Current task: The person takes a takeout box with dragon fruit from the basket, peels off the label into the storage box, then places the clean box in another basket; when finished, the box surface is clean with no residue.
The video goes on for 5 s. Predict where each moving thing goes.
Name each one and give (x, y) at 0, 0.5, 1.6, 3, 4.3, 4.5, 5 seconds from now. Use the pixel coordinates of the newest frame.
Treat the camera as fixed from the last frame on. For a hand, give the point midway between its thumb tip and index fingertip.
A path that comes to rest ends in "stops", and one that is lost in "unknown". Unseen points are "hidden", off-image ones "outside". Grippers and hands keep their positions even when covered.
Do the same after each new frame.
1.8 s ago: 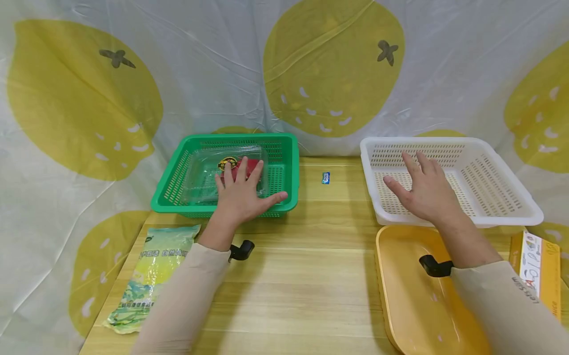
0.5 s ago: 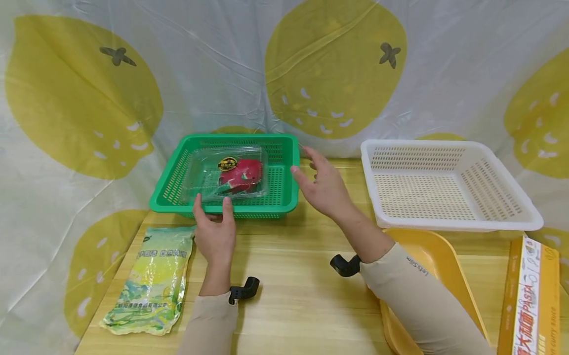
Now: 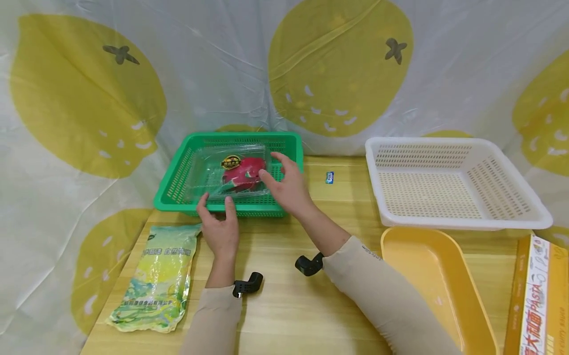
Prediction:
clear plastic takeout box with dragon fruit: (228, 172) (228, 172) (230, 170) (291, 177) (309, 269) stops
black and gold label sticker: (231, 162) (231, 162) (233, 161) (301, 164) (313, 258) stops
right hand: (260, 160) (251, 154) (249, 167) (334, 177) (345, 266) (344, 267) (346, 262)

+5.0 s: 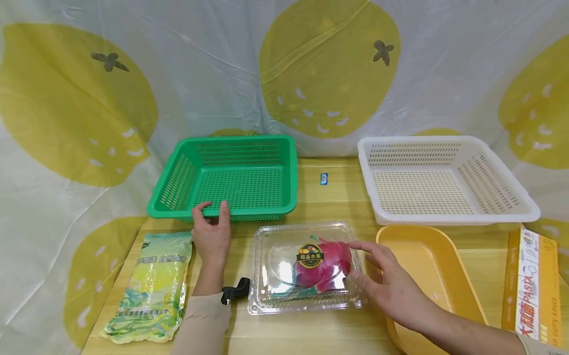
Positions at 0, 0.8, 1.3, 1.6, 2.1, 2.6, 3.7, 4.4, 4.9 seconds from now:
clear plastic takeout box with dragon fruit: (305, 268) (305, 268) (309, 268) (315, 266) (316, 262) (316, 262) (316, 261) (316, 261) hidden
black and gold label sticker: (309, 256) (309, 256) (309, 256) (314, 252) (316, 249) (317, 250) (396, 244) (423, 256) (418, 257)
left hand: (211, 203) (241, 224) (273, 233) stops
right hand: (342, 261) (313, 237) (303, 247) (306, 246) (307, 241) (310, 241) (399, 242) (424, 253) (420, 255)

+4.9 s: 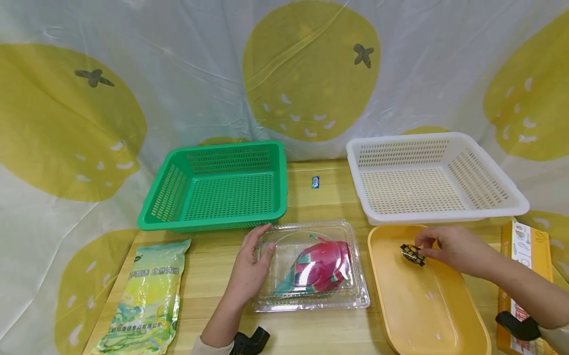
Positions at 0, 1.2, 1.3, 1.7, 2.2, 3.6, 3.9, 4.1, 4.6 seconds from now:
clear plastic takeout box with dragon fruit: hidden (309, 266) (309, 266) (308, 268) (306, 271) (350, 207) (377, 189) (401, 177) (415, 175)
black and gold label sticker: (413, 255) (402, 248) stops
right hand: (415, 253) (455, 215) (461, 215) (457, 216) stops

